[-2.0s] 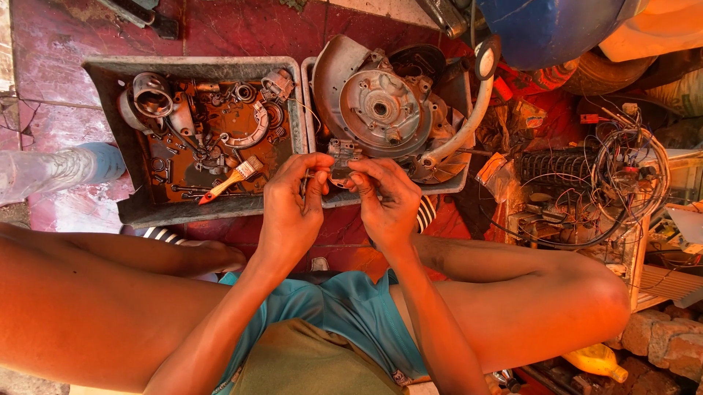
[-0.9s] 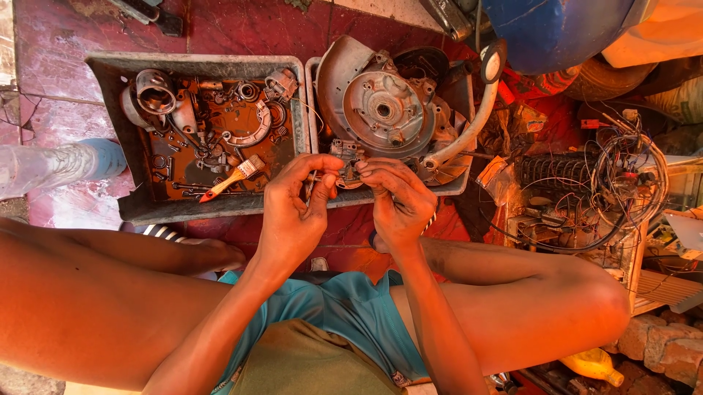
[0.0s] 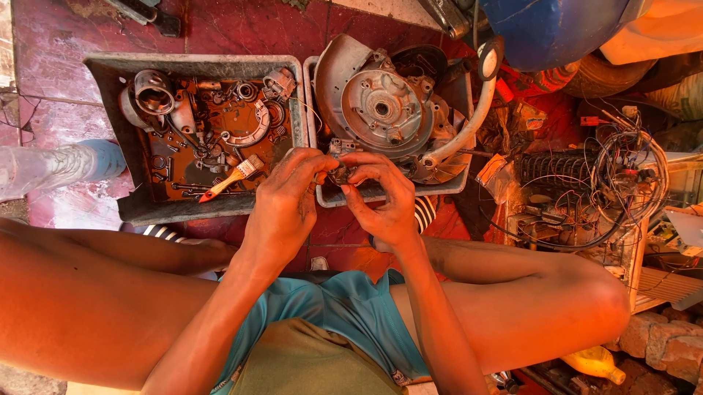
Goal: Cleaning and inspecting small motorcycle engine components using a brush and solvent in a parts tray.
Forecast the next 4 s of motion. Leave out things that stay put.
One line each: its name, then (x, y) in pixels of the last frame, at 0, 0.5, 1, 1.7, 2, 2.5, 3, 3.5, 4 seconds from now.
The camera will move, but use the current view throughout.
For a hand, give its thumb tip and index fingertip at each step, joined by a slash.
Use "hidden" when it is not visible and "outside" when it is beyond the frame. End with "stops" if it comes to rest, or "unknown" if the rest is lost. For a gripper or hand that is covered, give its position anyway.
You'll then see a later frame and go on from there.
small shiny metal piece: (341, 174) (339, 177) (339, 182) (336, 183) (337, 182) (340, 184) (326, 177) (332, 165) (333, 163)
left hand: (309, 178)/(338, 156) (308, 182)/(341, 162) (309, 183)/(345, 164) (307, 184)/(345, 162) (308, 185)/(346, 163) (309, 186)/(346, 170) (312, 181)/(342, 159) (333, 167)/(334, 151) (339, 170)/(338, 147)
right hand: (344, 181)/(350, 179) (335, 189)/(350, 160) (333, 198)/(338, 164) (329, 191)/(336, 165) (330, 190)/(335, 165) (329, 193)/(335, 170) (331, 181)/(330, 172) (333, 182)/(331, 177) (333, 180)/(332, 179)

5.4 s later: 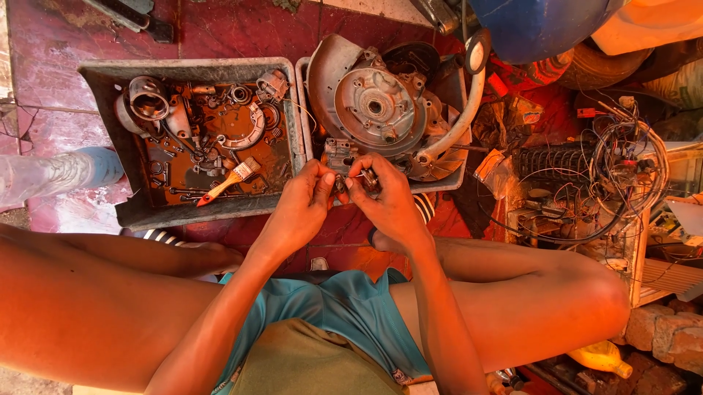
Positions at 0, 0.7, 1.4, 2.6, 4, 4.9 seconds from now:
grey cast metal engine housing: (341, 155) (341, 155) (341, 155) (341, 155) (351, 156) (316, 167)
small shiny metal piece: (349, 181) (343, 182) (342, 181) (398, 169) hidden (385, 185)
left hand: (331, 174)/(340, 182) (332, 175)/(337, 177) (333, 176)/(333, 175) (329, 156)/(326, 160) (359, 178)/(339, 134) (335, 193)/(292, 124)
right hand: (348, 185)/(350, 181) (348, 184)/(346, 181) (348, 183)/(343, 178) (389, 159)/(383, 156) (368, 164)/(361, 163) (370, 180)/(367, 177)

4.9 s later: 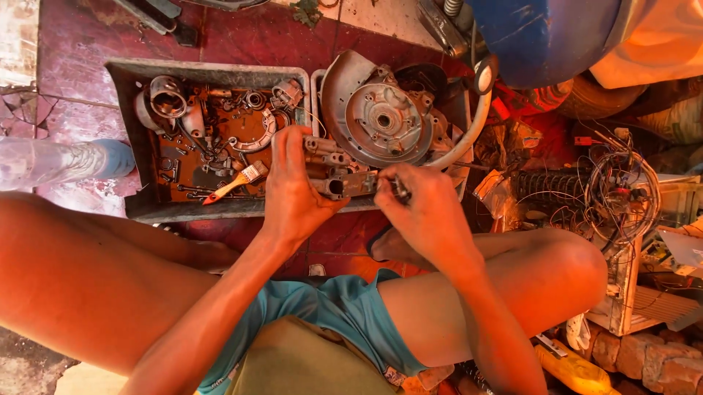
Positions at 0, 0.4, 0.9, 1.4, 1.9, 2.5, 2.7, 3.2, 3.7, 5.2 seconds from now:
grey cast metal engine housing: (332, 169) (321, 162) (312, 164) (302, 163) (290, 158) (288, 157) (289, 158) (289, 158) (290, 159) (282, 159)
small shiny metal piece: (395, 189) (374, 181) (363, 180) (350, 179) (342, 169) (341, 165) (342, 166) (343, 166) (343, 167) (359, 150)
left hand: (346, 195)/(313, 128) (330, 185)/(299, 124) (314, 185)/(289, 131) (308, 180)/(278, 131) (301, 179)/(265, 125) (300, 177)/(262, 122) (304, 175)/(264, 124) (303, 173)/(264, 124) (305, 175)/(266, 126) (321, 158)/(253, 130)
right hand: (382, 183)/(379, 180) (364, 176)/(367, 172) (358, 177)/(361, 176) (346, 178)/(349, 176) (338, 169)/(340, 164) (335, 166)/(338, 162) (337, 165)/(340, 162) (339, 168)/(341, 163) (339, 168)/(341, 163) (347, 151)/(340, 150)

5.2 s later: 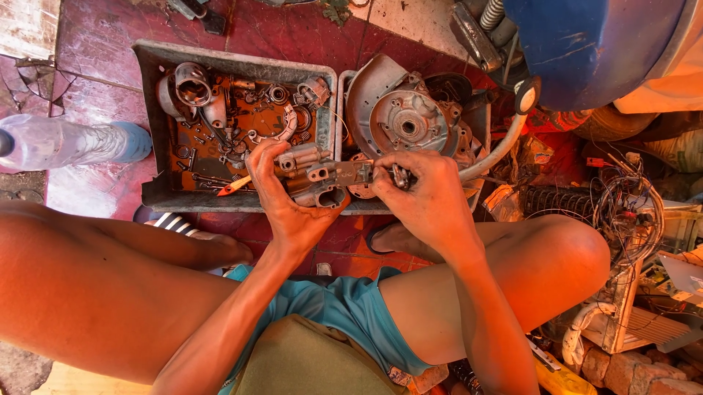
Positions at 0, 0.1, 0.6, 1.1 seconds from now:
grey cast metal engine housing: (313, 176) (313, 176) (317, 178) (327, 184)
small shiny metal piece: (393, 174) (395, 174) (369, 176) (361, 182)
left hand: (350, 175)/(286, 142) (350, 174)/(284, 143) (352, 195)/(296, 147) (355, 203)/(312, 169)
right hand: (381, 174)/(374, 171) (381, 173)/(376, 167) (355, 174)/(346, 173) (351, 180)/(345, 176)

